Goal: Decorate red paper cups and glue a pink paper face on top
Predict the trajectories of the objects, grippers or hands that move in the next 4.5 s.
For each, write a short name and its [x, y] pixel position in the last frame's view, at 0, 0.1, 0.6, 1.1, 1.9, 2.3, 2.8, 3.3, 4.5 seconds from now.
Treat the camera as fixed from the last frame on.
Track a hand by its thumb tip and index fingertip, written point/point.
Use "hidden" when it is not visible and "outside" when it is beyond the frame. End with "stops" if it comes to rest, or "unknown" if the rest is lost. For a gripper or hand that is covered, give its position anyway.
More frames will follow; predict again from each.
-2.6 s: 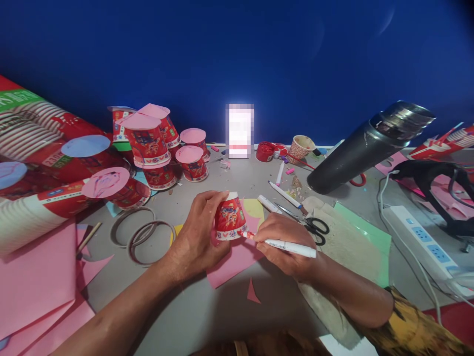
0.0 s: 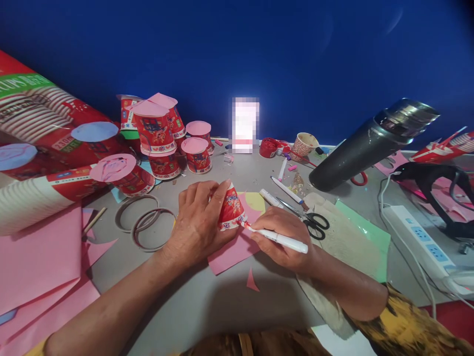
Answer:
red patterned paper cup: [232, 208] [232, 208] [233, 208] [234, 208] [234, 208] [231, 199] [235, 198] [238, 202] [237, 203]
white marker with red tip: [276, 237] [276, 237] [275, 238] [274, 242] [279, 241] [295, 217] [301, 220] [290, 227] [289, 221]
right hand: [254, 234]/[250, 234] [254, 235]/[250, 235] [254, 234]/[251, 234] [252, 239]/[247, 237] [256, 236]/[252, 237] [277, 213]/[271, 211] [280, 218]/[272, 217] [269, 225]/[264, 222] [268, 219]/[265, 222]

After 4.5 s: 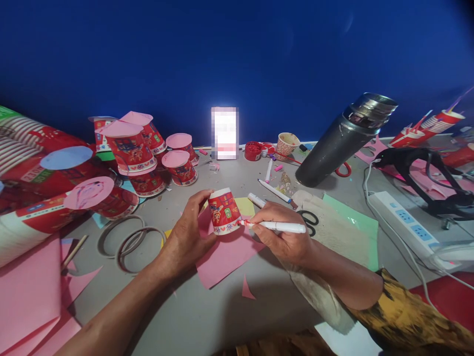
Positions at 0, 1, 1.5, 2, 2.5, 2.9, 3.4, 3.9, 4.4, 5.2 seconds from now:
red patterned paper cup: [224, 212] [223, 206] [221, 206] [198, 193] [188, 188] [192, 189] [224, 207] [219, 203] [229, 216] [229, 216]
white marker with red tip: [273, 225] [300, 210] [266, 204] [258, 212] [257, 220] [259, 226] [270, 218] [268, 220] [270, 213] [270, 213]
left hand: [220, 226]/[213, 193] [226, 229]/[207, 191] [223, 228]/[206, 189] [189, 199]/[200, 188] [168, 190]/[195, 199] [169, 188]/[201, 202] [222, 229]/[208, 188] [214, 220]/[216, 196] [215, 225]/[206, 195] [265, 295]/[275, 291]
right hand: [253, 226]/[249, 229] [259, 216]/[256, 208] [257, 213]/[246, 198] [251, 217]/[242, 213] [252, 216]/[244, 214] [250, 215]/[245, 217] [244, 228]/[247, 191] [254, 209]/[250, 192] [267, 193]/[264, 193] [258, 199]/[261, 198]

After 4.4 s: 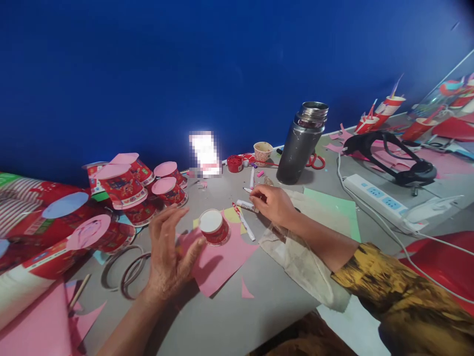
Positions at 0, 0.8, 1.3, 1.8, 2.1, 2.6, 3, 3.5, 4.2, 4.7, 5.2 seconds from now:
red patterned paper cup: [215, 227] [215, 227] [215, 227] [215, 227] [215, 227] [215, 227] [215, 226] [208, 215] [193, 211] [203, 212] [206, 201]
white glue stick: [245, 205] [243, 200] [229, 237] [220, 245] [215, 250] [227, 247] [238, 205] [242, 203] [251, 203] stops
left hand: [204, 236]/[192, 211] [252, 286]/[260, 280] [240, 239]/[233, 228] [229, 246]/[226, 241] [225, 249]/[224, 246] [229, 242]/[233, 249] [215, 245]/[208, 223] [212, 227]/[195, 197] [192, 225]/[181, 200] [200, 224]/[192, 201] [199, 214]/[193, 185]
right hand: [252, 199]/[250, 199] [245, 206]/[248, 204] [230, 244]/[233, 238] [229, 254]/[237, 251] [231, 256]/[235, 258] [235, 259]/[233, 263] [240, 215]/[240, 220] [240, 210]/[242, 212] [252, 207]/[255, 207] [249, 214]/[254, 207] [250, 209]/[254, 204]

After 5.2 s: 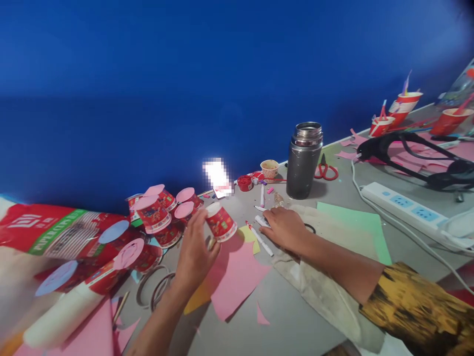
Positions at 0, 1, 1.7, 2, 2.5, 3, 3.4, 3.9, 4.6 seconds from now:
thin metal ring: [164, 294] [164, 294] [164, 294] [164, 294] [170, 295] [209, 262] [228, 259] [225, 255] [226, 256]
left hand: [215, 234]/[208, 208] outside [216, 303]/[231, 298] [216, 313]/[230, 309] [172, 312]/[176, 307] [202, 289]/[213, 283] [224, 278]/[231, 274] [222, 280]/[227, 273] [221, 283]/[228, 274]
right hand: [262, 227]/[267, 221] [267, 226]/[268, 222] [279, 206]/[279, 206] [301, 217]/[305, 224] [274, 237]/[280, 243] [253, 306]/[248, 294] [253, 302]/[249, 298] [252, 305]/[250, 297] [248, 289]/[246, 292]

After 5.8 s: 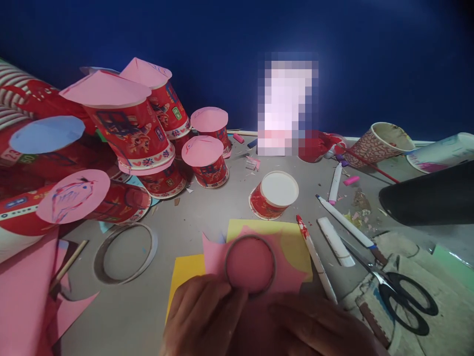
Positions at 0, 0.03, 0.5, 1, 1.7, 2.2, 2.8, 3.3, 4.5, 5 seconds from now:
white marker with red tip: [317, 259] [317, 259] [317, 259] [317, 259] [317, 259] [313, 240] outside [287, 279] [266, 287] [272, 269]
thin metal ring: hidden hidden hidden [251, 263] [263, 283] [259, 282] [255, 286] [252, 281] stops

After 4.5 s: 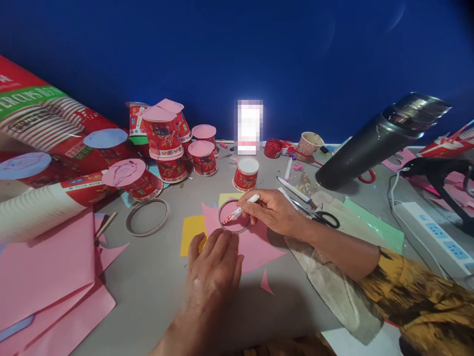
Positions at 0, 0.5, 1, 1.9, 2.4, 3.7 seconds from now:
white marker with red tip: [241, 209] [245, 204] [221, 196] [236, 219] [234, 202] [277, 208]
left hand: [233, 247]/[240, 237] [234, 249]/[240, 240] [233, 250]/[239, 239] [233, 252]/[240, 238] [232, 252]/[240, 241] [241, 223]/[234, 193]
right hand: [237, 204]/[239, 212] [233, 197]/[248, 209] [226, 194]/[231, 197] [232, 226]/[229, 227] [226, 209]/[239, 204] [288, 211]/[283, 211]

